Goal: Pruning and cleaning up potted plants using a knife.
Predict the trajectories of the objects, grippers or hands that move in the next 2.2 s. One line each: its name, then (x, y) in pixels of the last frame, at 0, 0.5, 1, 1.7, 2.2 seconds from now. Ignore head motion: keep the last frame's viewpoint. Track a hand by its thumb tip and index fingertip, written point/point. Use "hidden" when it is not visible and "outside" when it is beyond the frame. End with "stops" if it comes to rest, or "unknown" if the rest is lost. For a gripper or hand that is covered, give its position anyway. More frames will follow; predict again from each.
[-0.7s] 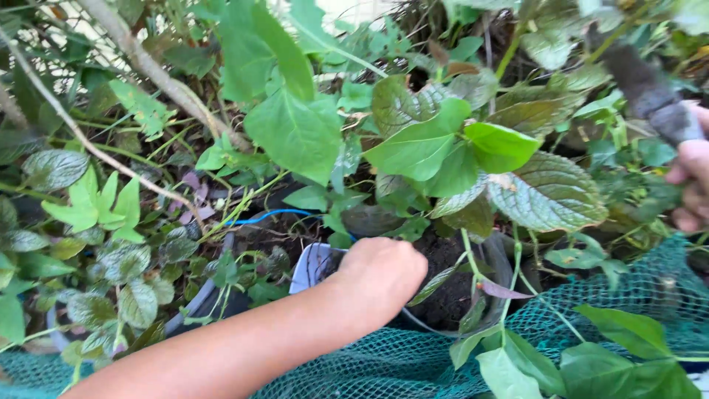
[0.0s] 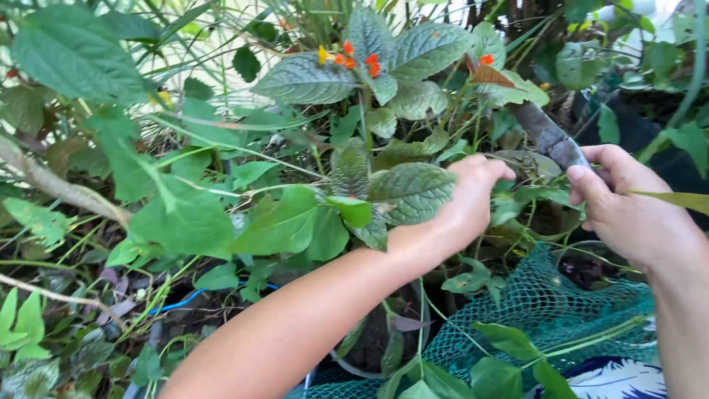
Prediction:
dark-bladed knife: (554, 142) (594, 142) (565, 173) (559, 198) (561, 200)
left hand: (497, 184)/(509, 176) (526, 214)/(500, 200) (499, 232)/(488, 216) (498, 235)/(487, 216) (474, 150)/(489, 135)
right hand: (569, 173)/(566, 167) (614, 177)/(602, 132) (593, 202)/(570, 175) (607, 225)/(572, 203) (610, 233)/(575, 211)

